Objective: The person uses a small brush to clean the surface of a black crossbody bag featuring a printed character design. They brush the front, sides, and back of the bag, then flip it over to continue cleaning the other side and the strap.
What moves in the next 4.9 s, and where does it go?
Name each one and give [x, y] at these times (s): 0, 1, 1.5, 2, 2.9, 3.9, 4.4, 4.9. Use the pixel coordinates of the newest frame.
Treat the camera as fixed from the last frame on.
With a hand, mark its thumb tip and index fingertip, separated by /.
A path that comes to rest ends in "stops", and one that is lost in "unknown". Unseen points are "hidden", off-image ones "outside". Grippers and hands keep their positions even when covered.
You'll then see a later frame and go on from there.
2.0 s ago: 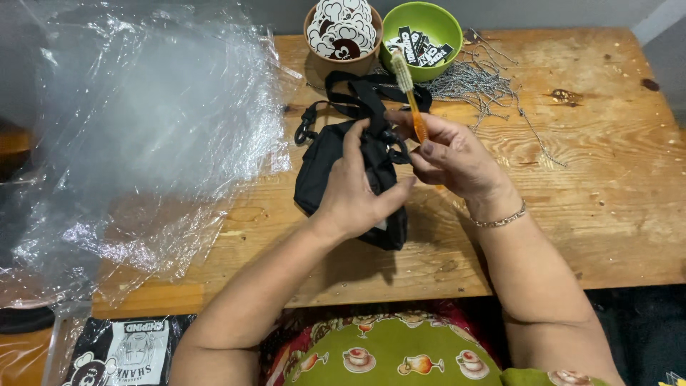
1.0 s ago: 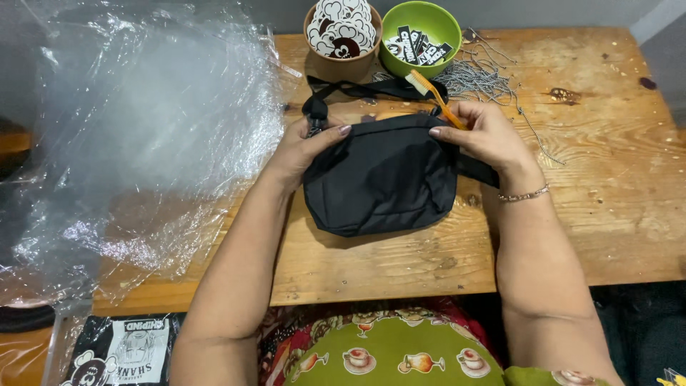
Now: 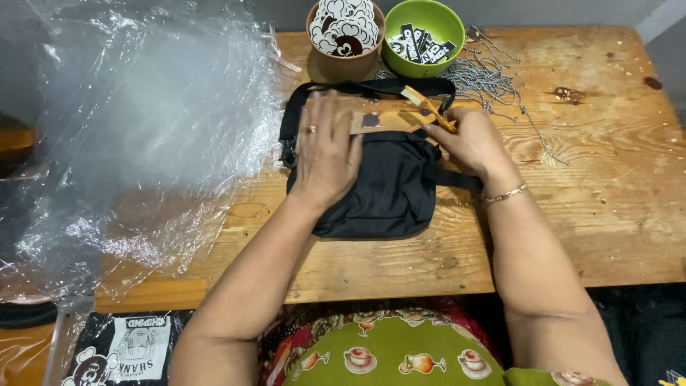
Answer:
black crossbody bag: [375, 184] [370, 192] [369, 193] [366, 189] [362, 177] [368, 174] stops
orange toothbrush: [432, 109] [423, 94] [426, 96] [447, 78] [440, 106] [382, 144] [412, 137] [409, 138]
left hand: [356, 134]/[352, 115] [406, 203]/[408, 158] [406, 204]/[408, 159] [402, 198]/[401, 153] [388, 177]/[381, 144] [388, 180]/[337, 107] stops
right hand: [424, 129]/[442, 122] [414, 124]/[428, 129] [412, 122]/[440, 115] [451, 111]/[460, 105] [459, 130]/[457, 124] [398, 149]/[402, 144] [436, 140]/[438, 136] [441, 136]/[441, 137]

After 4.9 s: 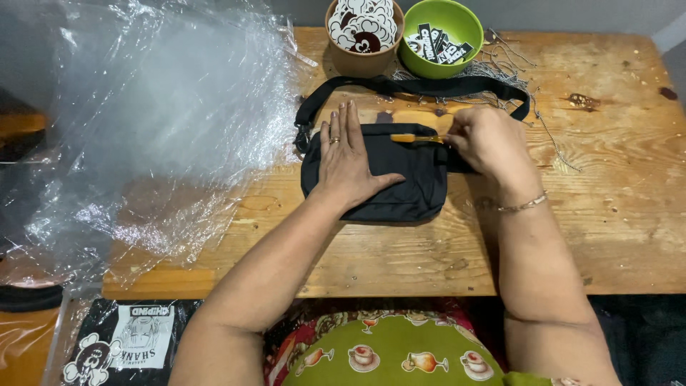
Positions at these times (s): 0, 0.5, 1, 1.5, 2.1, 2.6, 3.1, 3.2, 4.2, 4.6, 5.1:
black crossbody bag: [379, 169] [380, 170] [380, 168] [382, 168] [382, 166] [382, 165] [386, 154] [384, 154] [383, 152] [385, 152] [380, 149]
orange toothbrush: [422, 138] [391, 141] [385, 143] [392, 123] [454, 135] [444, 136] [426, 129] [406, 135] [391, 174] [452, 148] [452, 131]
left hand: [402, 181]/[354, 100] [401, 179]/[355, 100] [400, 177]/[366, 108] [396, 174]/[349, 131] [398, 169]/[354, 127] [396, 171]/[352, 131] [378, 129]/[348, 109] [378, 125]/[356, 110] [380, 127]/[359, 113] [381, 146]/[361, 117] [390, 161]/[360, 120]
right hand: [455, 138]/[454, 139] [408, 143]/[409, 139] [399, 141]/[403, 141] [411, 141]/[407, 127] [490, 141]/[479, 142] [478, 143]/[471, 143] [449, 140]/[445, 133] [428, 144]/[422, 137] [404, 176]/[402, 171] [481, 153]/[476, 147] [479, 139]/[476, 137]

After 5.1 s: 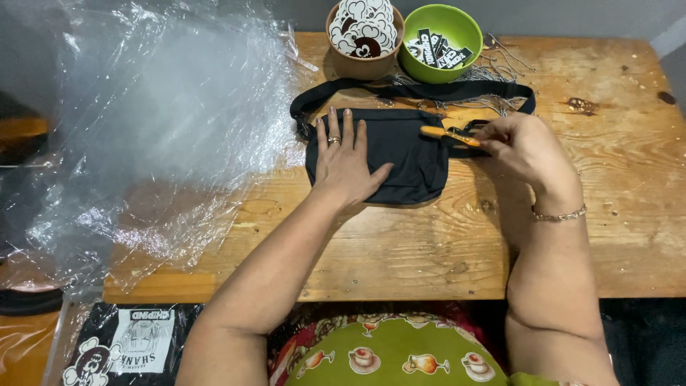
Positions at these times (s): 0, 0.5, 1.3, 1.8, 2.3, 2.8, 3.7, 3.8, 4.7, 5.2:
orange toothbrush: [453, 135] [441, 131] [445, 137] [398, 132] [393, 136] [398, 131] [424, 167] [438, 155] [436, 144] [434, 136]
left hand: [391, 165]/[362, 124] [403, 176]/[357, 116] [404, 177]/[355, 112] [402, 178]/[355, 112] [402, 174]/[353, 111] [403, 173]/[354, 111] [402, 155]/[369, 124] stops
right hand: [480, 143]/[477, 142] [466, 146]/[462, 141] [474, 145]/[468, 143] [421, 142]/[416, 140] [415, 146]/[408, 144] [419, 138]/[415, 139] [447, 175]/[436, 167] [472, 164]/[458, 157] [469, 151]/[461, 145] [464, 145]/[458, 140]

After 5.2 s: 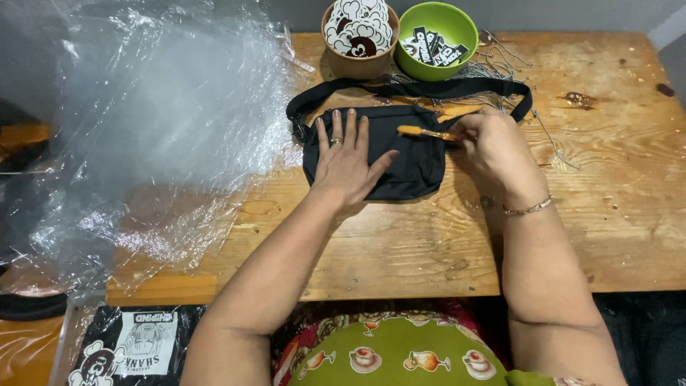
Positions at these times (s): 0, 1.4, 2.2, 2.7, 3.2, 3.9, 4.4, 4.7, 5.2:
black crossbody bag: [378, 149] [387, 153] [378, 137] [383, 142] [383, 141] [382, 138] [385, 141] [380, 138] [378, 131]
orange toothbrush: [431, 133] [431, 127] [368, 152] [439, 166] [391, 172] [391, 155] [395, 111] [370, 133] [367, 143]
left hand: [399, 151]/[365, 120] [390, 140]/[362, 118] [346, 119]/[355, 98] [367, 127]/[355, 106] [369, 130]/[358, 109] [373, 129]/[358, 108] [380, 134]/[360, 104] [381, 134]/[361, 101] [383, 138]/[364, 102]
right hand: [461, 141]/[455, 136] [460, 138]/[454, 135] [386, 160]/[378, 158] [472, 169]/[462, 163] [425, 167]/[415, 165] [414, 162]/[407, 157] [417, 123]/[413, 118] [390, 145]/[383, 138] [383, 149]/[380, 149]

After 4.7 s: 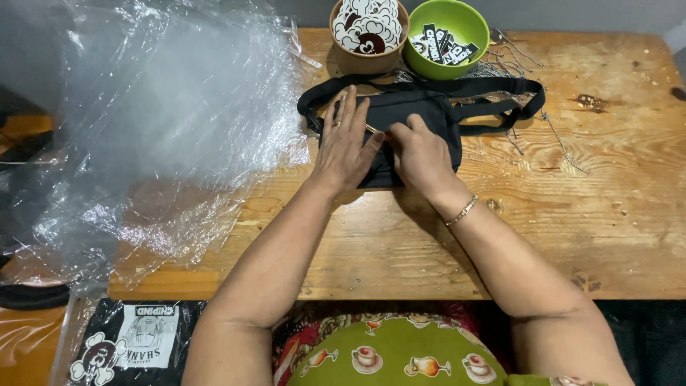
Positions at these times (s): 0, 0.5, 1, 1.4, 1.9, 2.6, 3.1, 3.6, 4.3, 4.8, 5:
orange toothbrush: [376, 132] [372, 142] [396, 129] [455, 110] [444, 105] [426, 104] [444, 108] [452, 108] [404, 144] [399, 134] [400, 118]
left hand: [387, 134]/[368, 99] [390, 138]/[370, 100] [395, 138]/[373, 111] [397, 147]/[365, 113] [397, 149]/[366, 115] [399, 153]/[365, 117] [398, 157]/[367, 117] [394, 164]/[368, 119] [392, 170]/[364, 118] [393, 176]/[360, 109] [393, 177]/[356, 104]
right hand: [396, 144]/[389, 138] [389, 148]/[385, 149] [420, 138]/[413, 133] [479, 127]/[475, 119] [467, 121]/[462, 115] [454, 124]/[442, 115] [469, 129]/[459, 119] [483, 127]/[472, 116] [437, 151]/[425, 146] [434, 147]/[422, 139] [431, 128]/[420, 122]

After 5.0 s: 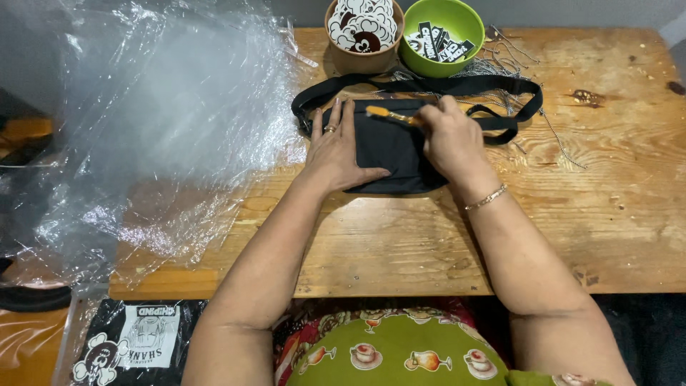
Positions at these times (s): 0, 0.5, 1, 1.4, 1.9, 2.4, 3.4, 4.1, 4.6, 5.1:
orange toothbrush: [397, 117] [401, 121] [423, 127] [427, 156] [467, 162] [379, 162] [385, 167] [394, 165] [444, 108] [395, 127]
left hand: [390, 175]/[353, 103] [389, 176]/[352, 102] [389, 176]/[366, 118] [390, 174]/[368, 120] [390, 166]/[370, 119] [381, 133]/[368, 117] [372, 134]/[363, 118] [375, 139]/[362, 117] [406, 166]/[392, 136] [421, 205]/[409, 156]
right hand: [427, 126]/[416, 121] [431, 129]/[422, 127] [457, 135]/[448, 132] [460, 159]/[447, 153] [502, 164]/[490, 162] [393, 168]/[385, 170] [402, 171]/[401, 170] [421, 162]/[415, 162] [475, 123]/[468, 115] [433, 142]/[418, 131]

